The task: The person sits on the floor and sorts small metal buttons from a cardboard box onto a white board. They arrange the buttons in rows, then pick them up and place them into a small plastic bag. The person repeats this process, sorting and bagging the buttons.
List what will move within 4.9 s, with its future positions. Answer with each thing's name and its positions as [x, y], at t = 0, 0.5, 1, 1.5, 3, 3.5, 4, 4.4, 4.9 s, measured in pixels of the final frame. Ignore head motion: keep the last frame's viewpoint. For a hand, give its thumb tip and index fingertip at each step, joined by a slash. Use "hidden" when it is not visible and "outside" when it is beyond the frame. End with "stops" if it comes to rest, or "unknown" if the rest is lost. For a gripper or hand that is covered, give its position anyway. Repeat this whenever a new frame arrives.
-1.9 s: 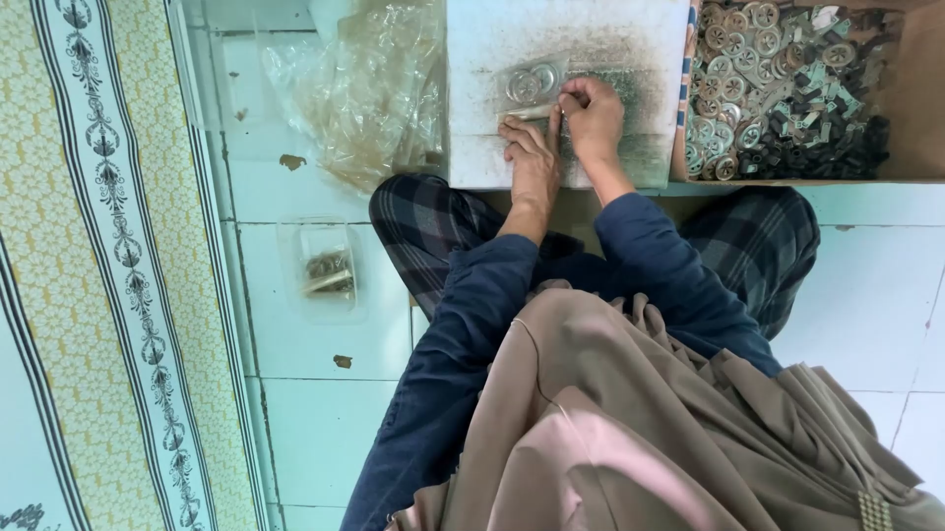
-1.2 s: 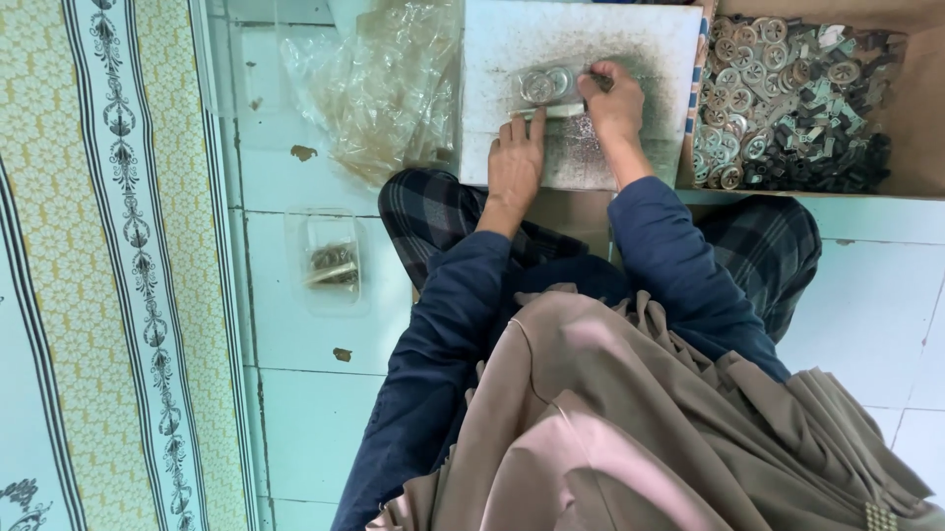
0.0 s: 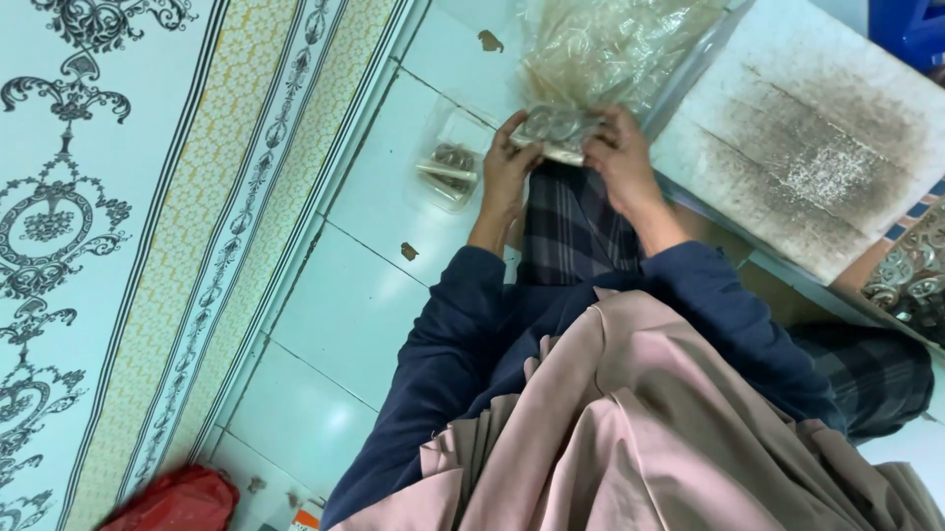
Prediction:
small plastic packet of buttons: [558, 133] [452, 147] [464, 143] stops
brown patterned cloth: outside outside outside outside [692, 270] [728, 246] [745, 212] [710, 191] [727, 235]
left hand: [536, 143]/[521, 114] [442, 155]/[417, 133] [539, 115]/[536, 90] [814, 158]/[839, 143] [762, 218]/[777, 233] [799, 204]/[784, 167] [783, 197]/[756, 167] [773, 137]/[750, 153] [779, 178]/[761, 185]
right hand: [583, 140]/[589, 106] [487, 177]/[472, 156] [586, 133]/[577, 113] [883, 143]/[893, 124] [866, 293]/[909, 257] [831, 274]/[788, 240] [864, 245]/[805, 209] [883, 261]/[802, 225] [816, 195]/[818, 177]

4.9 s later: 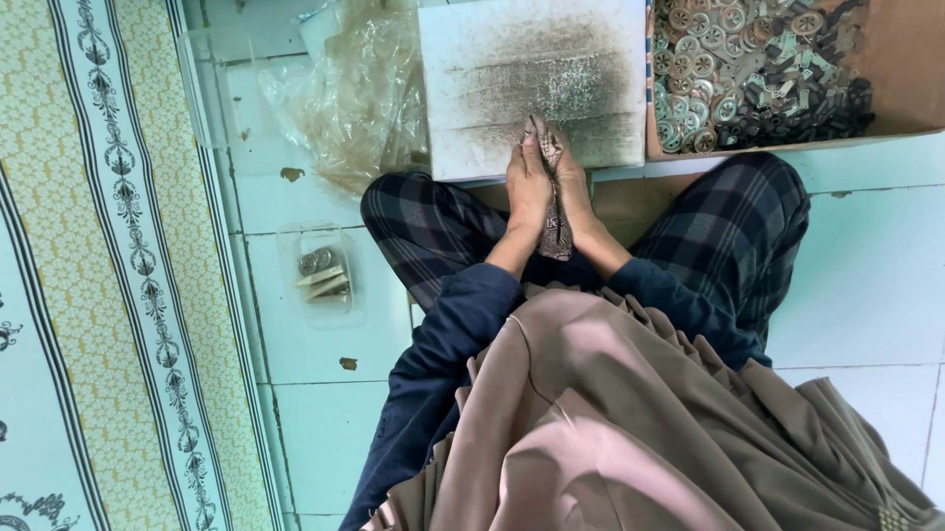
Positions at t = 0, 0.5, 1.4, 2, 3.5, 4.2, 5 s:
brown patterned cloth: [552, 192] [523, 168] [558, 163] [584, 152] outside stops
left hand: [529, 135]/[535, 144] [494, 130]/[512, 134] [523, 145]/[573, 141] [575, 157]/[600, 161] outside [643, 61]/[652, 51] [635, 50]/[645, 30]
right hand: [533, 140]/[532, 124] [558, 149]/[547, 127] [535, 135]/[530, 132] [620, 83]/[589, 107] [739, 61]/[732, 49] [679, 62]/[689, 43] [692, 46]/[695, 31]

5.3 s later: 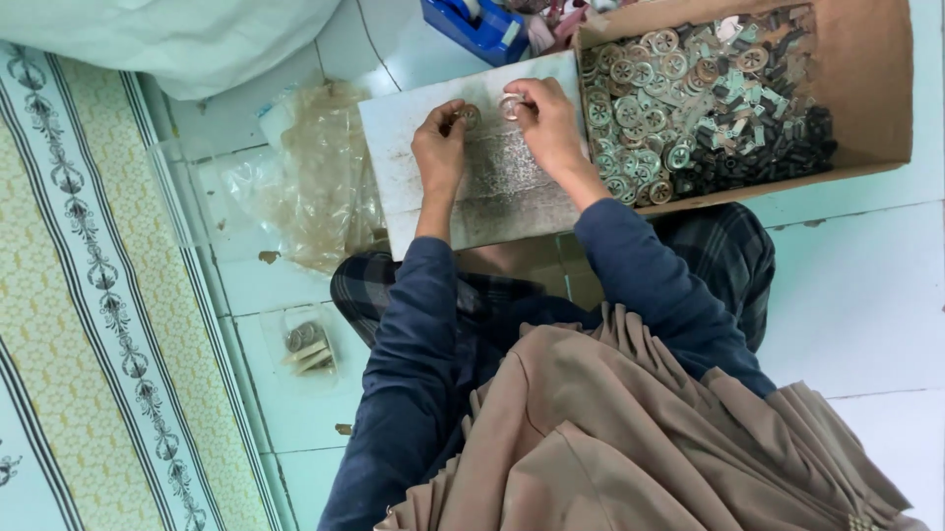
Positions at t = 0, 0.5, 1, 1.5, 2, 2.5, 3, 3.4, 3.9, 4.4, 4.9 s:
round metal button: [512, 106] [483, 103] [475, 106] stops
round metal button: hidden hidden hidden hidden [629, 118] [458, 147] [457, 137] stops
round metal button: hidden hidden hidden hidden [654, 126] [488, 136] [478, 133] stops
left hand: [460, 121]/[461, 102] [450, 110]/[448, 91] [616, 111]/[638, 90] [621, 131]/[626, 113] [630, 128]/[634, 111] [451, 152]/[448, 142] [449, 140]/[443, 127] [517, 116]/[521, 101] [607, 152]/[610, 140] [600, 156]/[617, 142] [623, 154]/[631, 144]
right hand: [518, 107]/[509, 90] [495, 97]/[485, 80] [658, 97]/[656, 84] [637, 135]/[649, 113] [658, 134]/[663, 116] [494, 135]/[493, 121] [488, 132]/[483, 116] [554, 116]/[553, 102] [637, 143]/[638, 125] [645, 141]/[650, 132] [670, 133]/[673, 128]

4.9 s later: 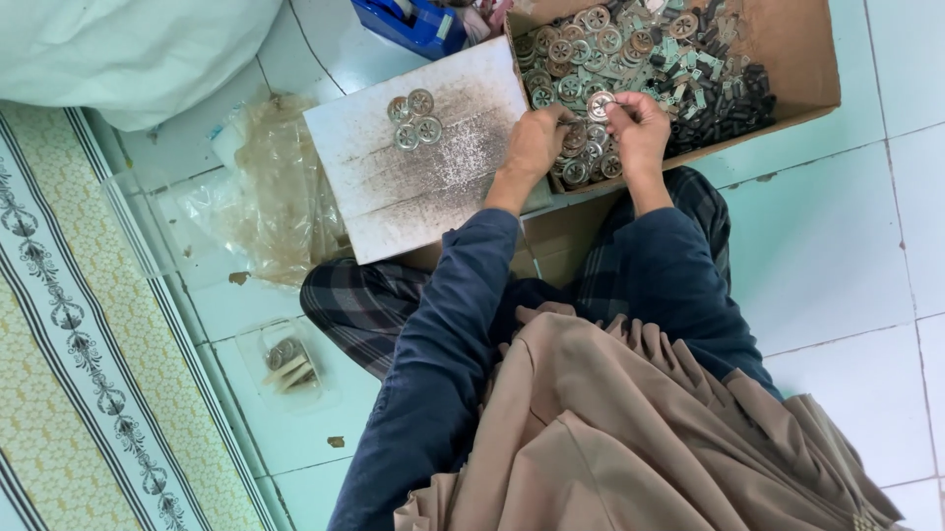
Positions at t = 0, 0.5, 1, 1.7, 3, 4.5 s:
round metal button: [569, 118] [418, 161] [412, 159] [410, 149] stops
round metal button: [601, 106] [448, 148] [436, 151] [432, 140] stops
left hand: [567, 131]/[574, 121] [410, 162]/[408, 159] [408, 161]/[390, 148] [561, 153]/[566, 142] [562, 143]/[564, 122] [570, 134]/[562, 125]
right hand: [608, 105]/[611, 101] [458, 145]/[459, 135] [444, 144]/[444, 135] [572, 123]/[573, 106] [588, 108]/[592, 103] [607, 87]/[605, 88]

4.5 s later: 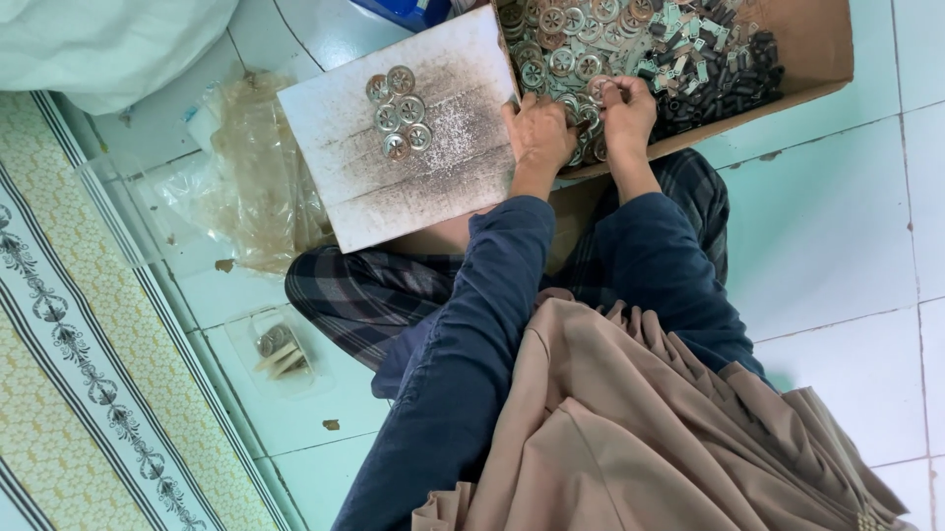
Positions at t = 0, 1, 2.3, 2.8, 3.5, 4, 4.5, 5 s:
round metal button: [570, 115] [522, 153] [408, 184] stops
round metal button: [600, 90] [534, 155] [434, 174] stops
round metal button: hidden hidden hidden hidden [570, 105] [414, 202] [413, 209] [412, 211]
round metal button: hidden hidden hidden hidden [614, 100] [488, 163] [441, 196] [437, 196]
left hand: [571, 132]/[562, 122] [517, 151]/[517, 143] [572, 119]/[595, 98] [576, 121]/[578, 108] [578, 112]/[576, 113] [424, 195]/[424, 191] [404, 205]/[403, 204] [400, 207]/[394, 204]
right hand: [611, 82]/[609, 83] [545, 145]/[543, 135] [604, 107]/[606, 106] [602, 128]/[609, 112] [623, 98]/[625, 92] [498, 156]/[497, 148] [442, 189]/[445, 182] [428, 193]/[431, 183]

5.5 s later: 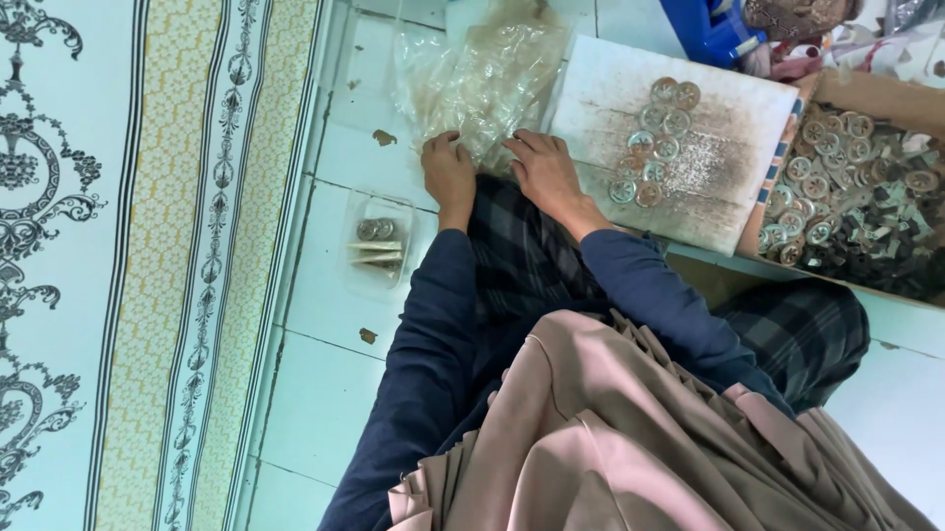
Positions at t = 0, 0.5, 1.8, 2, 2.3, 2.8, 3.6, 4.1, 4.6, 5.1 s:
small clear plastic bag: hidden hidden [492, 179] [506, 197] [526, 185] [575, 185] [586, 173] [614, 165] [621, 172] [627, 134]
left hand: [458, 149]/[456, 137] [439, 153]/[440, 149] [452, 175]/[453, 170] [442, 155]/[440, 142] [437, 123]/[433, 112] [600, 250]/[608, 204] [589, 211]/[609, 186] [597, 168]/[610, 154] [601, 166]/[610, 153] [611, 142]/[619, 124]
right hand: [511, 161]/[503, 143] [515, 164]/[510, 152] [516, 210]/[512, 166] [556, 238]/[551, 226] [597, 243]/[598, 237] [601, 212]/[612, 229] [597, 204]/[614, 218] [645, 201]/[667, 190] [665, 188]/[668, 186] [628, 204]/[619, 179]

